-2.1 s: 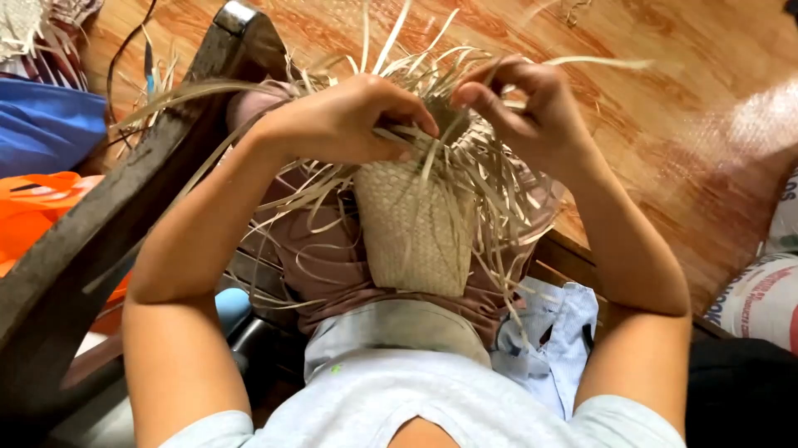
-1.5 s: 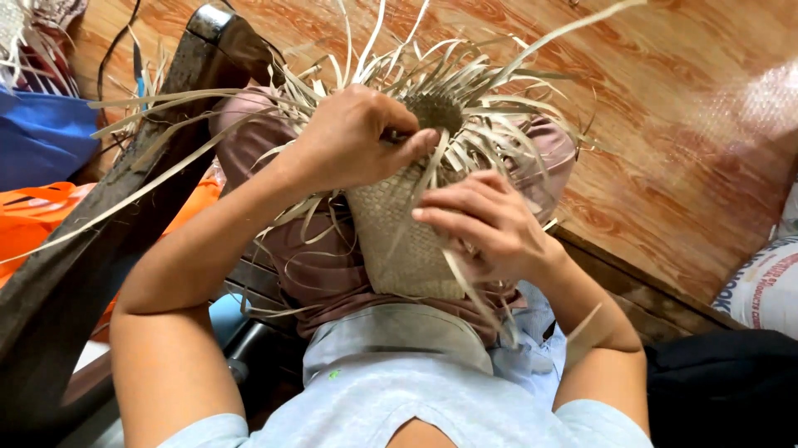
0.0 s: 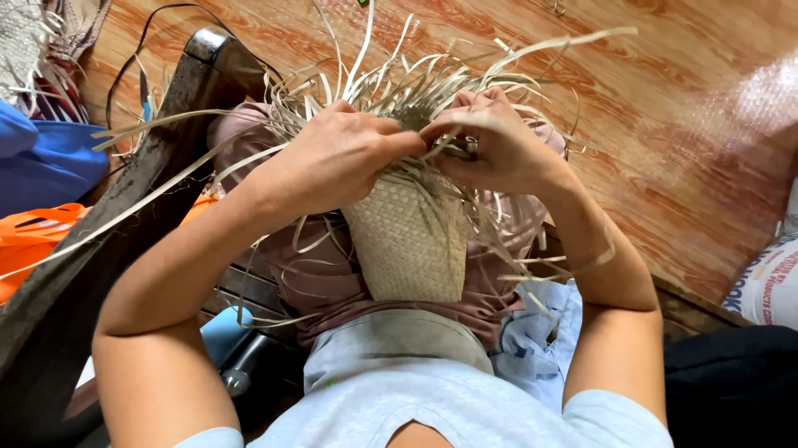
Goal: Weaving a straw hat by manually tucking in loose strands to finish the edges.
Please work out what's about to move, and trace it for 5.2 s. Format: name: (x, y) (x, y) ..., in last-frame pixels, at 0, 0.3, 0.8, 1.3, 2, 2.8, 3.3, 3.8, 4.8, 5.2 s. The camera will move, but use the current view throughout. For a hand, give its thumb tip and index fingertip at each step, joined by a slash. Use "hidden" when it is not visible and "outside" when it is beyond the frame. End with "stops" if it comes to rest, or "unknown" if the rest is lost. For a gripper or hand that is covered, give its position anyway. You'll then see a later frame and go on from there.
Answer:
unfinished woven straw hat: (407, 209) (407, 209) (405, 213) (404, 199) (403, 205) (408, 209) (406, 209) (401, 201) (397, 193) (405, 202)
left hand: (383, 151)/(410, 153) (395, 141)/(412, 150) (393, 170)/(407, 160) outside/(183, 5) (406, 148)/(398, 149) (414, 157)/(405, 149) (417, 161)/(400, 146) unknown
right hand: (434, 164)/(424, 147) (426, 153)/(442, 156) (420, 163)/(415, 165) (441, 167)/(430, 156) (427, 155)/(429, 157) (429, 175)/(439, 166) (432, 176)/(435, 170) (445, 172)/(431, 148) (437, 141)/(437, 127) (431, 152)/(439, 148)

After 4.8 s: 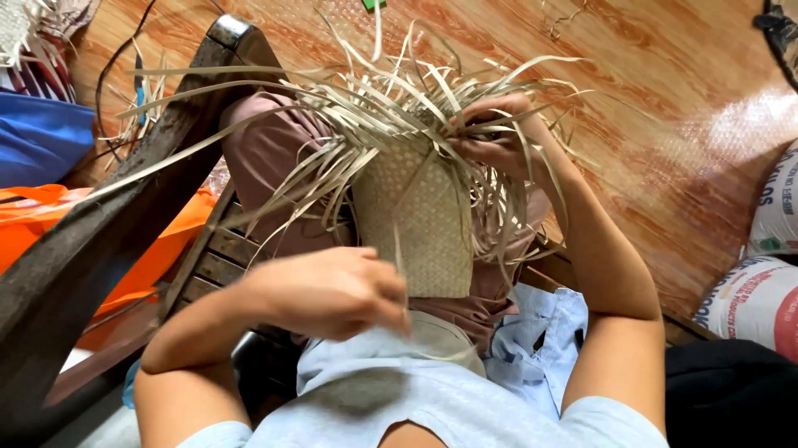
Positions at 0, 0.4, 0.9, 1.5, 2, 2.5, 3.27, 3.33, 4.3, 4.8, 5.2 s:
left hand: (373, 296)/(386, 311) (428, 155)/(428, 147) (413, 148)/(398, 145) (420, 163)/(410, 155) (142, 420)/(151, 391) (408, 134)/(412, 129) (416, 133)/(403, 132) (408, 107)/(393, 108) (389, 141)/(401, 142) (398, 154)/(412, 148) (412, 160)/(409, 147)
right hand: (450, 146)/(451, 132) (444, 156)/(452, 153) (448, 157)/(440, 135) (435, 156)/(439, 145) (448, 136)/(449, 139) (433, 150)/(440, 142) (426, 151)/(442, 157) (432, 151)/(442, 150) (445, 155)/(446, 153) (448, 160)/(442, 146) (433, 160)/(432, 155)

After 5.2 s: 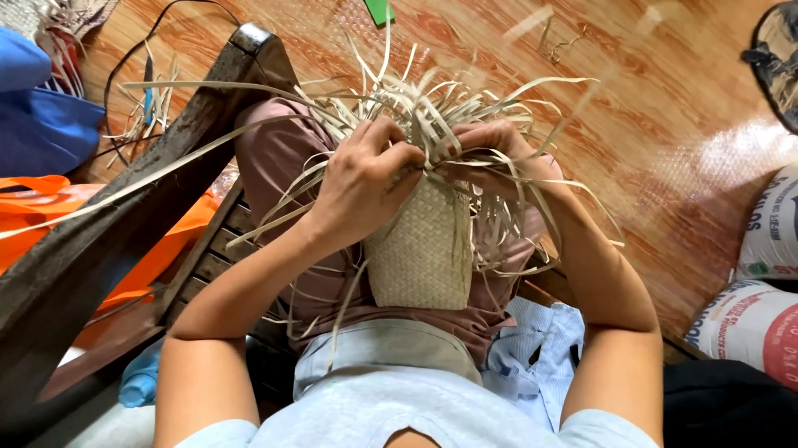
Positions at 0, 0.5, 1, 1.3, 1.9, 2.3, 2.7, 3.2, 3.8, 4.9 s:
left hand: (417, 170)/(414, 158) (416, 191)/(412, 184) (331, 206)/(331, 216) (404, 161)/(420, 148) (423, 149)/(434, 146) (371, 91)/(379, 71) (411, 152)/(415, 148) (416, 169)/(420, 166) (412, 156)/(420, 156) (414, 152)/(425, 149)
right hand: (437, 171)/(436, 167) (438, 161)/(441, 160) (448, 163)/(447, 155) (446, 178)/(436, 155) (436, 177)/(440, 168) (450, 172)/(450, 169) (478, 171)/(464, 145) (449, 176)/(455, 169) (444, 161)/(453, 151) (426, 157)/(428, 103)

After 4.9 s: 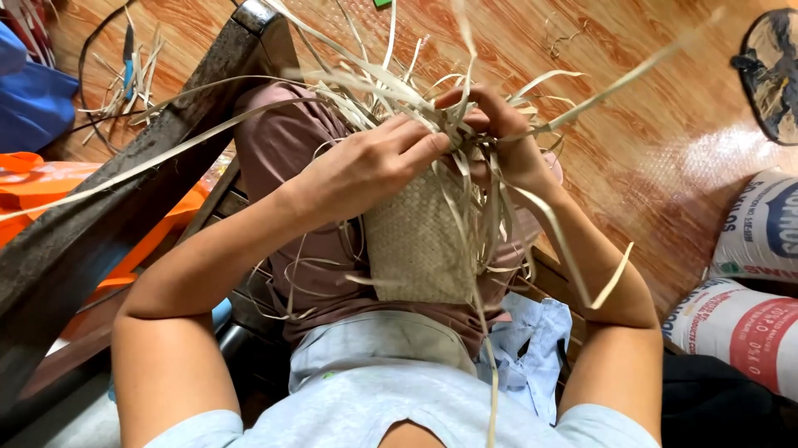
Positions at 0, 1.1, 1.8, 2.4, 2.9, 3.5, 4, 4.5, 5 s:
left hand: (425, 146)/(436, 143) (388, 47)/(380, 61) (425, 156)/(441, 143) (445, 137)/(449, 151) (411, 166)/(442, 166) (421, 166)/(439, 165) (416, 163)/(441, 161) (405, 156)/(426, 149) (397, 157)/(419, 153)
right hand: (435, 152)/(440, 96) (461, 163)/(455, 105) (461, 155)/(461, 105) (513, 292)/(508, 285) (614, 312)/(613, 291) (643, 82)/(633, 113) (470, 183)/(472, 157) (441, 168)/(450, 138) (435, 159)/(448, 149)

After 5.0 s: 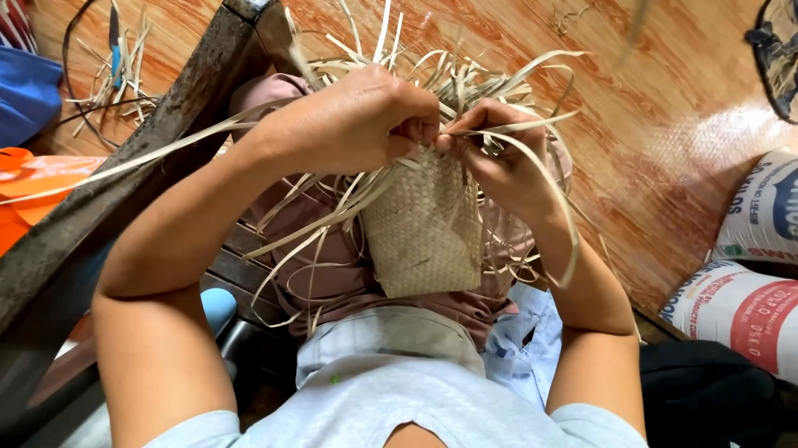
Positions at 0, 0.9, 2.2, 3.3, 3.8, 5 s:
unfinished woven straw hat: (420, 199) (447, 191) (425, 198) (434, 193) (451, 192) (438, 196)
left hand: (398, 148)/(420, 145) (418, 137)/(426, 148) (415, 160)/(419, 160) (422, 149)/(423, 154) (419, 151)/(420, 157) (407, 152)/(422, 153)
right hand: (437, 150)/(451, 140) (445, 148)/(462, 116) (450, 148)/(473, 116) (453, 180)/(454, 173) (479, 185)/(476, 179) (450, 156)/(450, 127)

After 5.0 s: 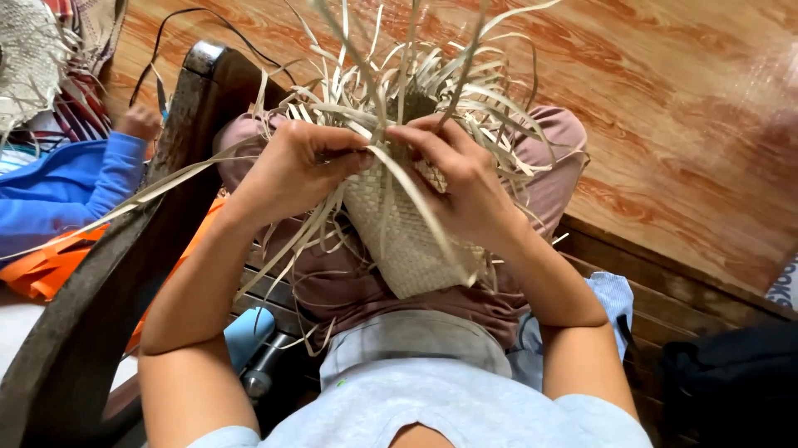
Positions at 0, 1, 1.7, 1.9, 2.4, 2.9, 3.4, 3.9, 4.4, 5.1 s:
unfinished woven straw hat: (399, 202) (403, 196) (383, 199) (379, 202) (392, 196) (413, 183) (397, 192) (389, 215) (390, 215) (414, 236)
left hand: (363, 166)/(376, 164) (368, 168)/(358, 176) (354, 160)/(350, 188) (369, 173)/(351, 190) (364, 172)/(369, 174) (352, 173)/(352, 168) (341, 182)/(332, 166) (372, 189)/(361, 189) (367, 178)/(387, 154) (456, 145)/(460, 131)
right hand: (401, 161)/(388, 134) (678, 194)/(747, 189) (404, 175)/(390, 174) (397, 189)/(385, 185) (452, 196)/(420, 160) (336, 253)/(339, 224) (375, 361)/(346, 318) (396, 188)/(381, 183) (390, 168)/(390, 167) (477, 163)/(471, 141)

